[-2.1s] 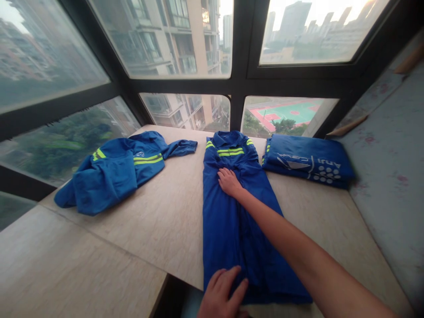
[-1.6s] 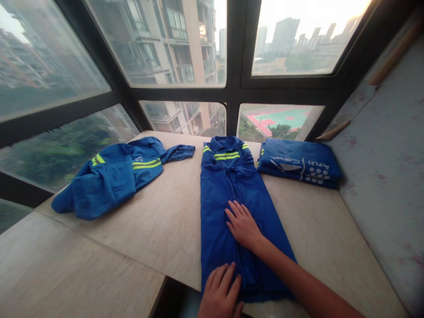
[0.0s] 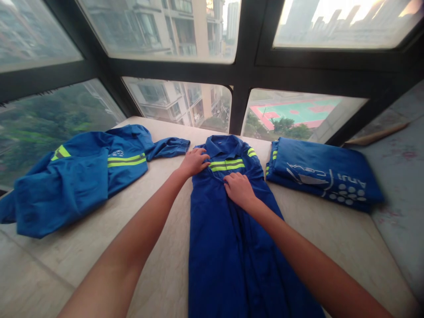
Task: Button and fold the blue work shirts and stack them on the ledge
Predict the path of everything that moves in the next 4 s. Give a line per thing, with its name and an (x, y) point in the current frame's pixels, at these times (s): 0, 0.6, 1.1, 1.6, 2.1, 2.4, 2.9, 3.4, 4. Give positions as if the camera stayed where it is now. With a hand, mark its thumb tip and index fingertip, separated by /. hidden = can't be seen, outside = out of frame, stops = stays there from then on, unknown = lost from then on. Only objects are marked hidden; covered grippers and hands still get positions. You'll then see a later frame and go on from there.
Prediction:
blue work shirt with yellow stripes: (235, 221) (243, 241) (234, 238) (234, 243) (233, 262) (229, 260) (224, 207) (224, 205) (238, 269)
left hand: (209, 163)/(209, 160) (248, 313)/(250, 270) (223, 292)/(225, 261) (214, 309)/(227, 287) outside/(262, 290) (207, 285)/(219, 258) (181, 226)/(191, 222) (180, 234)/(177, 217) (187, 296)/(207, 276)
right hand: (225, 183)/(224, 182) (271, 313)/(257, 284) outside/(234, 293) outside outside outside (229, 177)/(230, 168) (267, 224)/(270, 208) (291, 284)/(284, 258)

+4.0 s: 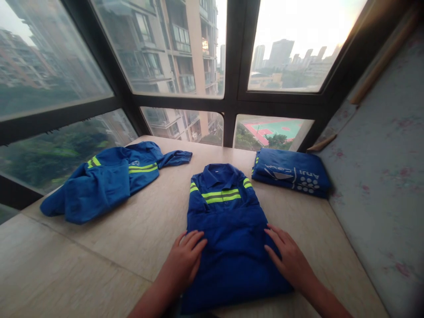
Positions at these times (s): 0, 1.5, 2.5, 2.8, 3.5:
blue work shirt with yellow stripes: (231, 237) (229, 239) (226, 192) (225, 189) (222, 196)
left hand: (195, 255)/(209, 242) (191, 241)/(204, 240) (198, 193)/(197, 195) (193, 190)/(194, 190) (196, 191)/(191, 189)
right hand: (268, 245)/(264, 229) (266, 236)/(252, 236) (255, 190)/(253, 189) (256, 184)/(254, 183) (253, 188)/(254, 182)

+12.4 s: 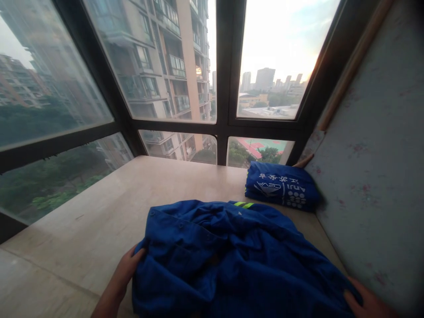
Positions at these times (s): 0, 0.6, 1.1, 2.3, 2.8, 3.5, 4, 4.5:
blue work shirt with yellow stripes: (235, 261) (234, 247) (232, 251) (216, 249) (195, 202) (192, 203) (198, 208) (196, 211)
left hand: (146, 246)/(150, 243) (189, 199)/(194, 191) (193, 212)/(193, 209) (82, 139)/(101, 132) outside (189, 227)/(193, 216) (181, 251)/(186, 237) (137, 270)/(144, 264)
right hand: (342, 284)/(339, 279) (316, 254)/(312, 252) (315, 264)/(308, 252) unknown

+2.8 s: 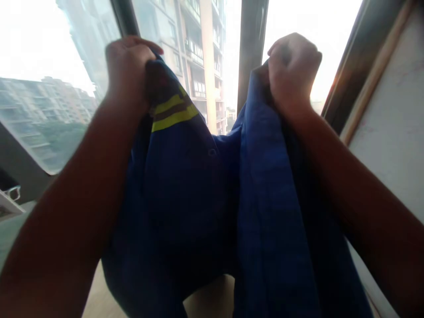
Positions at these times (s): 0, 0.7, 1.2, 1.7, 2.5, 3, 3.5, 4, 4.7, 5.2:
blue work shirt with yellow stripes: (222, 208) (217, 218) (220, 222) (220, 224) (216, 229) (219, 232) (219, 232) (220, 231) (220, 234) (220, 236)
left hand: (152, 63)/(161, 67) (210, 234)/(214, 224) (202, 256)/(206, 243) (169, 263)/(174, 259) (205, 281)/(212, 278) (216, 290)/(222, 288) (209, 297)/(208, 291) (216, 277)/(213, 282) (227, 283)/(228, 289) (217, 250)/(219, 247)
right hand: (296, 50)/(267, 66) (232, 224)/(229, 213) (260, 245)/(250, 234) (282, 265)/(274, 254) (239, 251)/(230, 249) (249, 282)/(241, 281) (229, 284)/(225, 269) (238, 276)/(230, 272) (232, 257)/(229, 254) (229, 250)/(225, 246)

